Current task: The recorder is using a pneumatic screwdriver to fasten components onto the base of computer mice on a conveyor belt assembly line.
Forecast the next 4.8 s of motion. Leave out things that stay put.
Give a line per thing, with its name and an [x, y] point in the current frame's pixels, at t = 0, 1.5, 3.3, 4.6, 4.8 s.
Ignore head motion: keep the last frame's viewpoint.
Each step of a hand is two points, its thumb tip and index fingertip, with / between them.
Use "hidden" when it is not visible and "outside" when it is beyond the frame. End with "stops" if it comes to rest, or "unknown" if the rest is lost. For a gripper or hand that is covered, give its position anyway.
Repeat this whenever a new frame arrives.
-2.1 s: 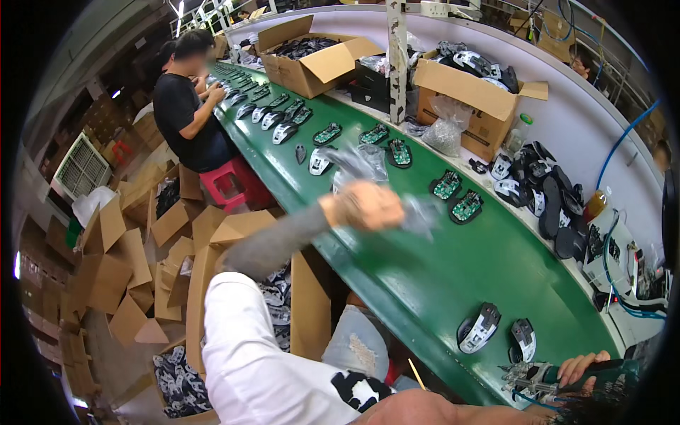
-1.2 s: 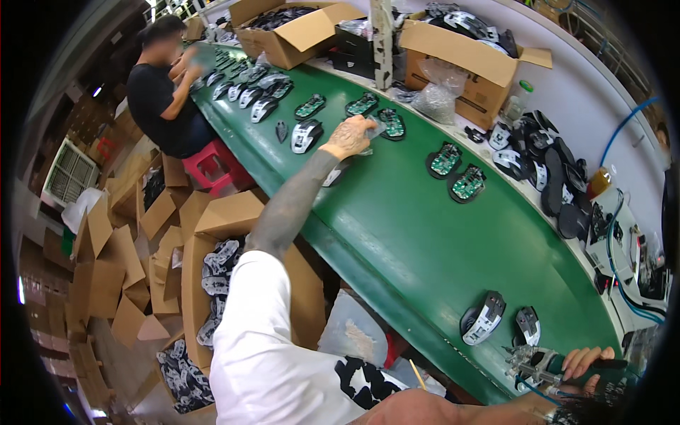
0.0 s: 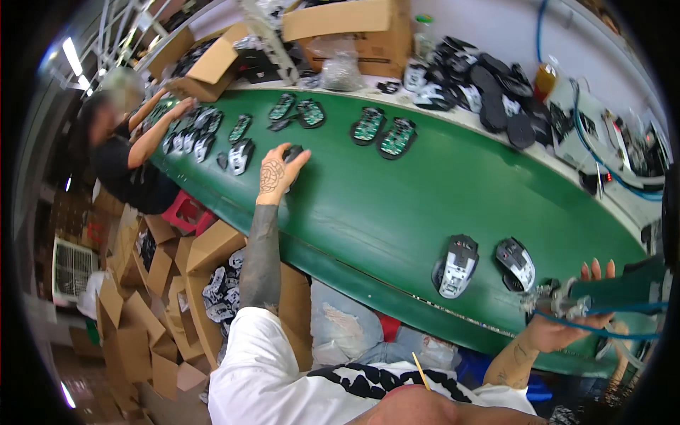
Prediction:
green pneumatic screwdriver: [611, 294] [607, 283] [610, 274] [600, 281] [602, 279]
black and silver mouse shell: [292, 156] [395, 206] [414, 220] stops
mouse base with circuit board: [397, 138] [399, 214] hidden hidden hidden
small black plastic piece: [222, 160] [222, 160] [239, 147] hidden hidden
left hand: [307, 156]/[288, 146] [405, 212]/[416, 188] [235, 164]/[235, 155] [442, 183]/[435, 155] [290, 154]/[269, 137]
right hand: [598, 318]/[609, 272] [592, 303]/[581, 258] [570, 287]/[586, 252] [571, 295]/[571, 256] [570, 293]/[576, 254]

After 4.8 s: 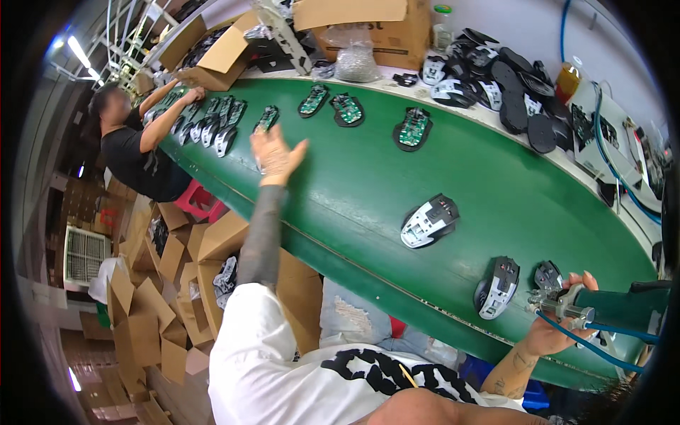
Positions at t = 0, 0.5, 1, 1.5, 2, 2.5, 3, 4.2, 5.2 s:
green pneumatic screwdriver: [611, 309] [611, 311] [610, 309] [617, 304] [592, 291] [585, 284] [611, 298] [598, 298] [614, 312]
black and silver mouse shell: [261, 157] [425, 124] [369, 214] stops
black and silver mouse shell: [225, 140] [225, 140] [225, 140] [225, 140] [225, 140] [227, 145] [304, 181] [309, 192] [309, 192]
black and silver mouse shell: [210, 133] [210, 133] [210, 133] [210, 133] [210, 133] [210, 133] [210, 133] [210, 133] [313, 146]
mouse base with circuit board: [346, 109] [346, 109] [346, 109] [357, 110] [347, 135] [317, 186] [317, 186] hidden hidden
mouse base with circuit board: [313, 100] [313, 100] [313, 100] [313, 100] [325, 109] [309, 151] stops
left hand: [306, 146]/[285, 128] [429, 136]/[423, 111] [420, 173]/[410, 146] [365, 125]/[357, 106] [340, 135]/[329, 113] [243, 144]/[229, 134] [315, 195]/[305, 166] [244, 138]/[223, 141] [316, 164]/[311, 133]
right hand: [577, 320]/[590, 278] [569, 325]/[586, 280] [577, 323]/[587, 275] [576, 314]/[590, 272] [583, 324]/[585, 284] [574, 284]/[588, 268] [577, 310]/[600, 282] [591, 292]/[600, 273] [583, 329]/[600, 288]

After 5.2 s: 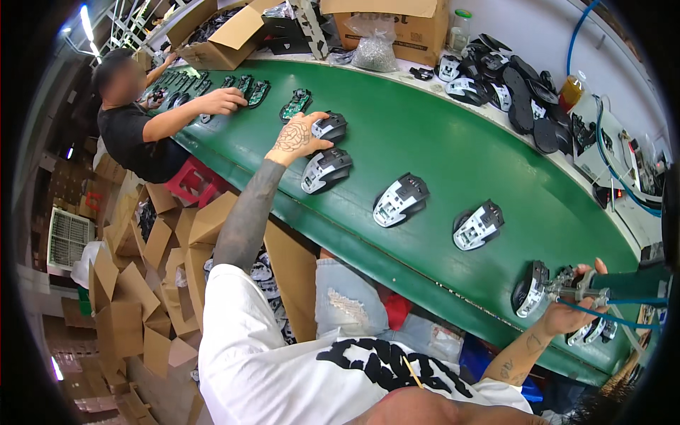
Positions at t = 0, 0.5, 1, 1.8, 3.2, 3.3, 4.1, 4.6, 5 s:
green pneumatic screwdriver: [618, 288] [620, 281] [617, 288] [627, 274] [582, 274] [580, 273] [608, 290] [620, 305] [619, 296]
black and silver mouse shell: [478, 225] [478, 225] [478, 225] [445, 198] [449, 265] [447, 265] [441, 260] [446, 162] hidden
black and silver mouse shell: [328, 127] [322, 132] [296, 164] stops
left hand: [329, 145]/[326, 114] [319, 152]/[327, 119] [293, 122]/[285, 106] [452, 217]/[459, 191] [438, 245]/[455, 226] [437, 245]/[455, 226] [427, 246]/[450, 227] [449, 151]/[450, 149] [477, 155]/[471, 134]

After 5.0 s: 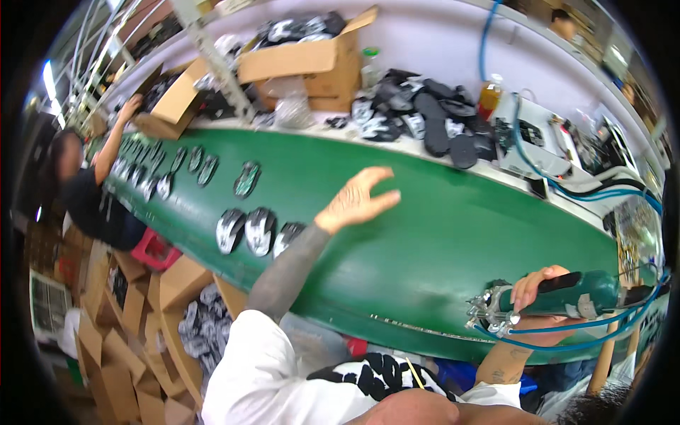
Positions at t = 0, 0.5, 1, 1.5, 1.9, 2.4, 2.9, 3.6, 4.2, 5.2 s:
green pneumatic screwdriver: [552, 296] [526, 282] [476, 301] [462, 301] [461, 302] [441, 300] [485, 315] [442, 310] [440, 351] [443, 354]
black and silver mouse shell: [288, 239] [317, 247] [358, 295] [356, 297] [354, 297] [355, 299] [357, 299] [359, 303] [339, 297] [345, 295]
left hand: [388, 192]/[384, 172] [324, 251]/[317, 230] [341, 282]/[360, 260] [337, 283]/[363, 263] [335, 283]/[362, 262] [339, 285]/[363, 262] [338, 287]/[364, 262] [352, 297]/[369, 265] [330, 293]/[344, 257] [333, 280]/[345, 256]
right hand: [593, 319]/[551, 269] [529, 292]/[522, 233] [513, 306]/[520, 265] [507, 318]/[512, 277] [511, 325]/[516, 285] [482, 315]/[489, 280] [546, 350]/[547, 316] [483, 338]/[490, 301] [475, 390]/[489, 349] [482, 401]/[501, 362]

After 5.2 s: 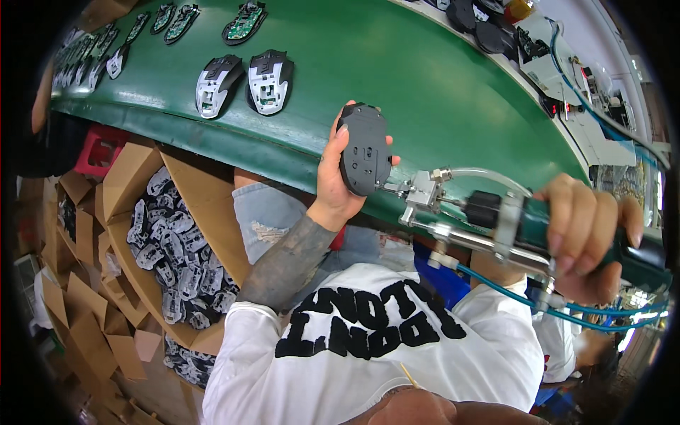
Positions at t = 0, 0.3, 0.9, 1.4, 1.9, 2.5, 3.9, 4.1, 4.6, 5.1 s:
green pneumatic screwdriver: [558, 226] [526, 216] [589, 239] [585, 198] [564, 169] [555, 164] [589, 219] [556, 233] [546, 221] [559, 237]
black and silver mouse shell: [363, 150] [368, 150] [408, 102] [449, 116] stops
black and silver mouse shell: [270, 82] [270, 82] [270, 82] [280, 72] [388, 158] [392, 158] [373, 155] stops
left hand: [343, 131]/[355, 104] [347, 131]/[358, 106] [422, 131]/[430, 91] [320, 79]/[296, 52] [351, 137]/[368, 109] [363, 146]/[382, 115] [357, 140]/[372, 112] [348, 136]/[366, 108] [347, 133]/[364, 107] [349, 130]/[365, 106]
right hand: [611, 283]/[641, 232] [578, 271]/[607, 212] [619, 261]/[631, 226] [622, 212]/[630, 169] [614, 197]/[627, 152] [606, 191]/[618, 147] [630, 253]/[651, 210] [602, 281]/[628, 230] [573, 266]/[596, 211] [607, 298]/[641, 242]

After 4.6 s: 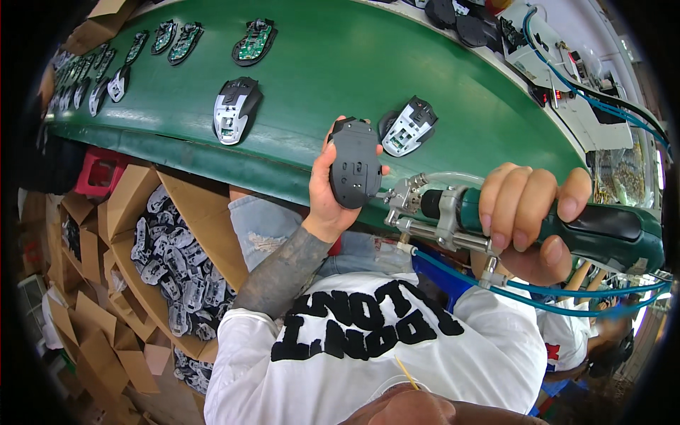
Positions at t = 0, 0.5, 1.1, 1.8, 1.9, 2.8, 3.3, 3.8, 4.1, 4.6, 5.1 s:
green pneumatic screwdriver: [518, 216] [531, 231] [517, 217] [576, 180] [585, 179] [535, 145] [542, 149] [532, 144] [528, 144] [525, 191] [495, 182]
black and silver mouse shell: [354, 163] [355, 163] [356, 158] [352, 92] stops
black and silver mouse shell: [236, 109] [236, 109] [236, 109] [250, 93] [258, 74] [353, 167] [348, 166] [358, 168] [353, 170] [339, 158] [332, 155]
left hand: [329, 145]/[345, 118] [331, 143]/[346, 117] [329, 140]/[344, 117] [270, 103]/[249, 71] [273, 82]/[257, 56] [332, 157]/[351, 123] [331, 151]/[351, 121] [344, 157]/[364, 125] [342, 158]/[361, 126] [322, 149]/[334, 114] [313, 145]/[326, 113]
right hand: [551, 258]/[572, 201] [589, 289]/[622, 228] [566, 278]/[597, 211] [615, 207]/[609, 137] [613, 201]/[607, 135] [591, 177]/[599, 111] [607, 185]/[620, 123] [598, 186]/[610, 120] [601, 184]/[615, 119] [587, 239]/[601, 168] [552, 232]/[568, 160]

